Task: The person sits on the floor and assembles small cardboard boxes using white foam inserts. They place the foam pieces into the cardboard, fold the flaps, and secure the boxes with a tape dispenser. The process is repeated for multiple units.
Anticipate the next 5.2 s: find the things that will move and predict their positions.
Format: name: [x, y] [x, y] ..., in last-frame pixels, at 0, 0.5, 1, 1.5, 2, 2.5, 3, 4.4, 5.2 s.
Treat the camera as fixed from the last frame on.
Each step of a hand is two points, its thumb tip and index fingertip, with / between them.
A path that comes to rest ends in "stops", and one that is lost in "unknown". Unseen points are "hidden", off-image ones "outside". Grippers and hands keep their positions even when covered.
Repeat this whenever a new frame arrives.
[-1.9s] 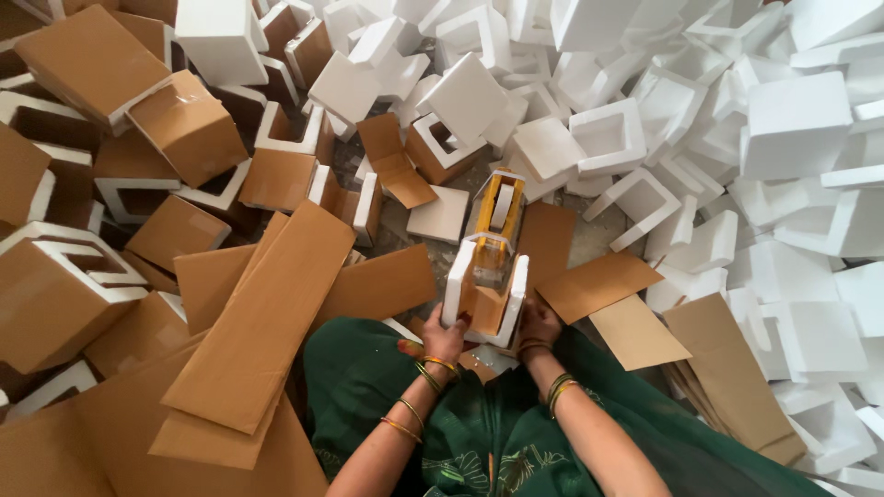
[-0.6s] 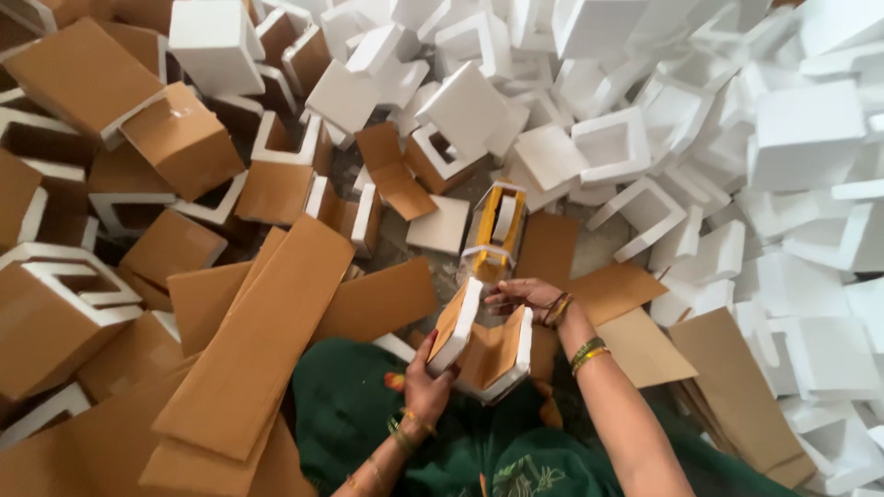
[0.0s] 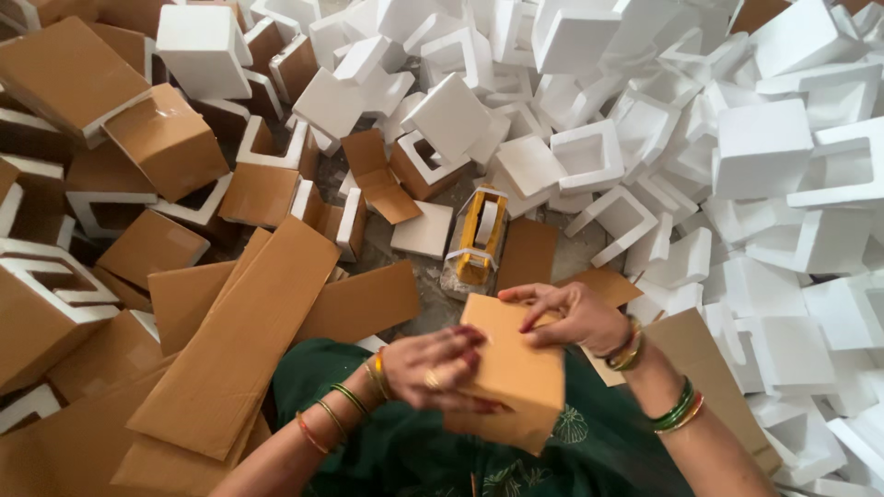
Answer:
cardboard-wrapped foam insert: [508, 373] [512, 381] [424, 297] hidden hidden hidden hidden hidden hidden
short cardboard strip: [605, 287] [605, 287] [605, 287] [585, 296] [493, 301] [460, 292] [425, 258] [467, 324] [452, 324]
white U-shaped foam insert: [588, 156] [588, 156] [588, 156] [588, 156] [588, 156] [588, 156] [581, 199] hidden [451, 355]
left hand: [477, 383]/[499, 400] [471, 375]/[508, 374] [403, 315]/[408, 294] [325, 253]/[329, 243] [454, 322]/[463, 309] [431, 302]/[439, 306] [406, 290]/[410, 278] [453, 324]/[448, 326] [427, 328]/[417, 322]
right hand: [532, 337]/[522, 327] [515, 292]/[516, 297] [520, 305]/[516, 293] [553, 329]/[547, 306] [558, 262]/[551, 252] [569, 241]/[572, 233] [573, 229]/[585, 213] [496, 319]/[498, 315] [458, 329]/[469, 326]

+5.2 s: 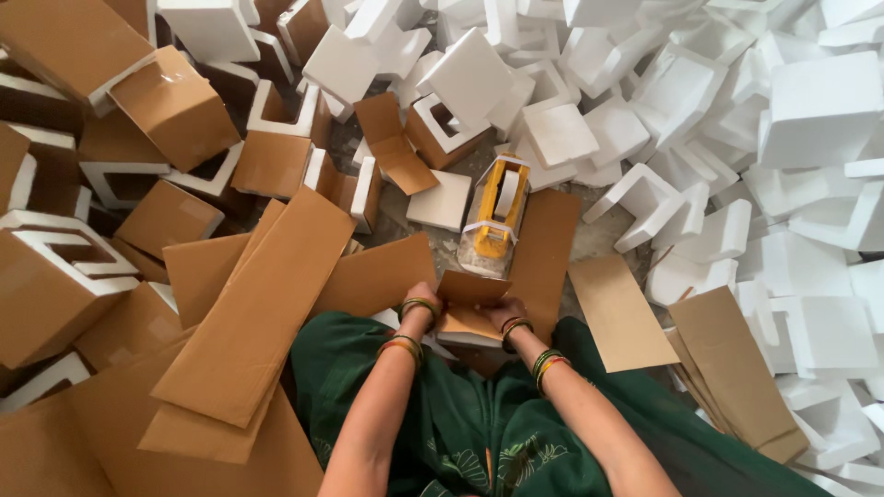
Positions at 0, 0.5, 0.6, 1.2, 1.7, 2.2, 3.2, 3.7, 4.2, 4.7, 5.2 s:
short cardboard strip: [470, 304] [473, 311] [474, 313] [475, 311] [477, 315] [474, 316] [474, 315] [475, 314] [473, 317] [522, 295] [577, 288]
white U-shaped foam insert: [467, 331] [474, 313] [474, 314] [476, 312] [478, 320] [475, 318] [473, 316] [474, 315] [475, 320] [517, 316] [544, 315]
brown cardboard wrapping strip: [376, 276] [376, 276] [376, 276] [376, 276] [376, 276] [376, 276] [376, 276] [376, 276] [376, 276] [329, 174] [466, 301]
long brown cardboard sheet: [257, 306] [257, 306] [257, 306] [257, 306] [257, 306] [257, 306] [257, 306] [257, 306] [257, 306] [227, 287] [235, 298]
left hand: [442, 304]/[431, 298] [447, 295]/[438, 297] [448, 298]/[434, 293] [441, 327]/[438, 317] [461, 319]/[439, 308] [455, 312]/[440, 305] [459, 307]/[441, 283] [466, 300]/[456, 285] [425, 295]/[420, 261] [339, 184]/[325, 183] [447, 326]/[446, 320]
right hand: [474, 305]/[486, 302] [469, 312]/[478, 304] [467, 316]/[480, 304] [474, 313]/[493, 311] [481, 322]/[493, 311] [476, 310]/[492, 310] [482, 354]/[476, 342] [477, 356]/[473, 344] [470, 360]/[462, 348] [512, 346]/[507, 330] [531, 316]/[536, 312]

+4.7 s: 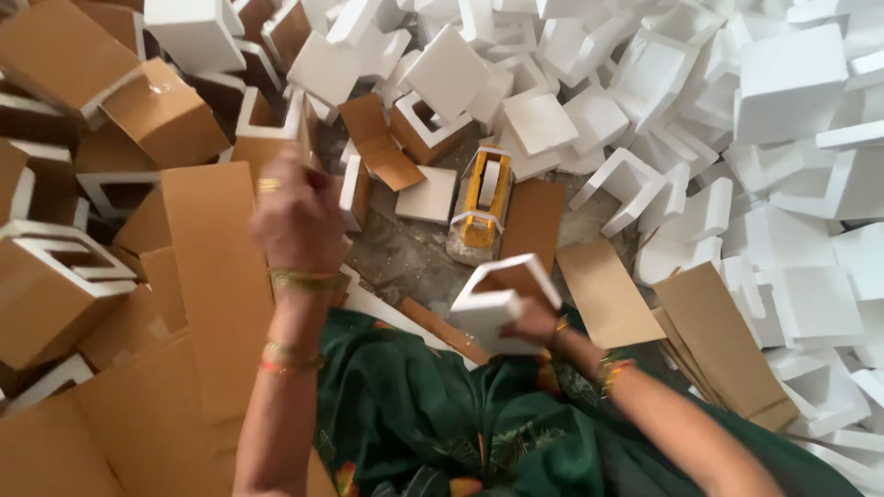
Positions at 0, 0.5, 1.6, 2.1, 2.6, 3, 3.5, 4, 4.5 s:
short cardboard strip: [508, 283] [560, 272] [486, 313] [479, 343] [473, 331] [468, 294] [461, 291] stops
white U-shaped foam insert: [504, 304] [529, 300] [497, 311] [493, 333] [480, 328] [468, 294] [465, 291] stops
brown cardboard wrapping strip: [307, 173] [454, 292] [516, 293] [475, 307] [467, 279] [446, 300] [446, 317] [454, 324] [455, 329]
left hand: [317, 182]/[304, 182] [437, 317]/[435, 312] [450, 303]/[438, 281] [472, 288]/[476, 304] [461, 267]/[467, 269] [460, 278]/[460, 253] [453, 277]/[458, 257] [453, 252]/[454, 251] [448, 251]/[452, 254]
right hand: [502, 334]/[496, 319] [517, 302]/[523, 298] [451, 332]/[457, 325] [477, 383]/[467, 349] [484, 374]/[467, 353] [473, 337]/[451, 321] [472, 268]/[489, 258] [476, 265]/[485, 256] [472, 271]/[487, 256]

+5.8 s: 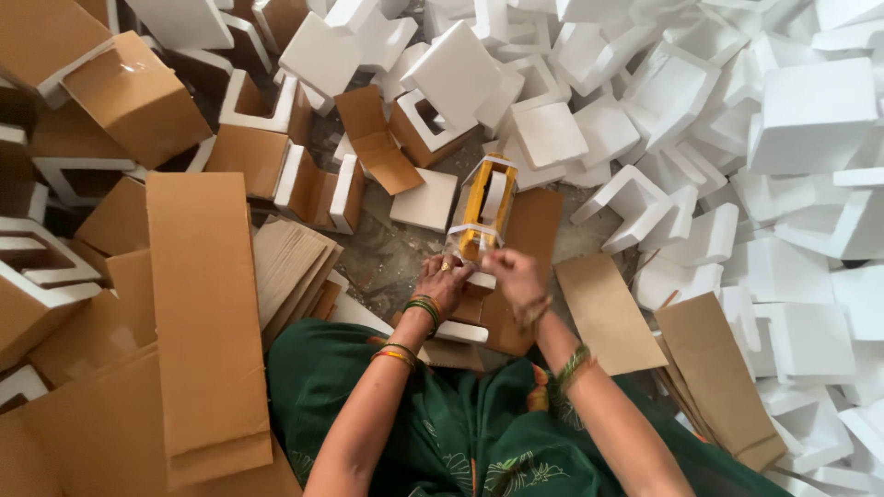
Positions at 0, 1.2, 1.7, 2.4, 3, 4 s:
right hand: [486, 265]/[485, 262] [476, 265]/[476, 268] [494, 283]/[490, 266] [495, 227]/[494, 229] [456, 319]/[455, 314] [466, 265]/[473, 266]

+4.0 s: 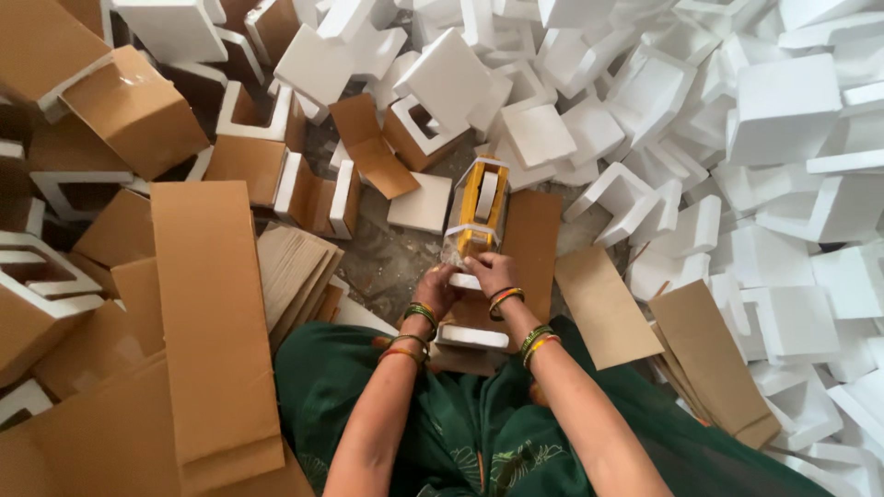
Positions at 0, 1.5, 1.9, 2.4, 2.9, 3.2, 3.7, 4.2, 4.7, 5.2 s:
short cardboard strip: [471, 312] [466, 318] [463, 333] [477, 312] [481, 332] [488, 312] [461, 311] [463, 302] [460, 302] [471, 310]
white U-shaped foam insert: [472, 309] [467, 316] [463, 329] [478, 312] [470, 310] [481, 292] [460, 307] [463, 302] [460, 302] [468, 310]
brown cardboard wrapping strip: [464, 356] [457, 357] [459, 371] [447, 352] [430, 292] [479, 254] [457, 350] [453, 345] [454, 346] [452, 354]
left hand: [462, 292]/[460, 272] [457, 300]/[458, 276] [456, 315]/[445, 301] [455, 310]/[444, 290] [470, 285]/[476, 254] [468, 290]/[472, 268] [454, 280]/[443, 248] [455, 263]/[452, 255] [446, 260]/[451, 259] [462, 288]/[466, 269]
right hand: [467, 259]/[474, 262] [464, 266]/[467, 269] [454, 302]/[467, 292] [494, 301]/[511, 279] [487, 295]/[494, 262] [503, 294]/[521, 272] [476, 293]/[478, 273] [483, 282]/[485, 269] [484, 282]/[482, 272] [500, 246]/[501, 244]

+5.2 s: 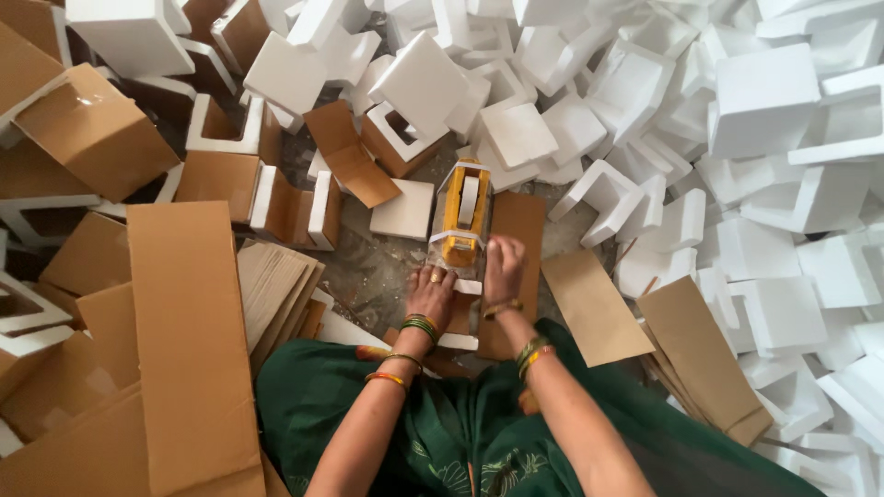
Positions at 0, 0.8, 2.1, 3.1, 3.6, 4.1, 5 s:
short cardboard strip: [461, 313] [463, 314] [458, 318] [455, 314] [457, 318] [468, 325] [464, 336]
white U-shaped foam insert: [459, 313] [462, 310] [456, 315] [464, 314] [466, 317] [465, 323] [463, 336]
left hand: [451, 291]/[454, 272] [467, 299]/[454, 275] [454, 293]/[445, 260] [444, 285]/[452, 273] [455, 297]/[455, 275] [460, 303]/[454, 281] [450, 321]/[450, 296]
right hand: [488, 247]/[488, 244] [469, 301]/[464, 296] [479, 300]/[474, 279] [461, 321]/[459, 313] [467, 315]/[463, 306] [454, 274]/[464, 277] [483, 289]/[485, 280]

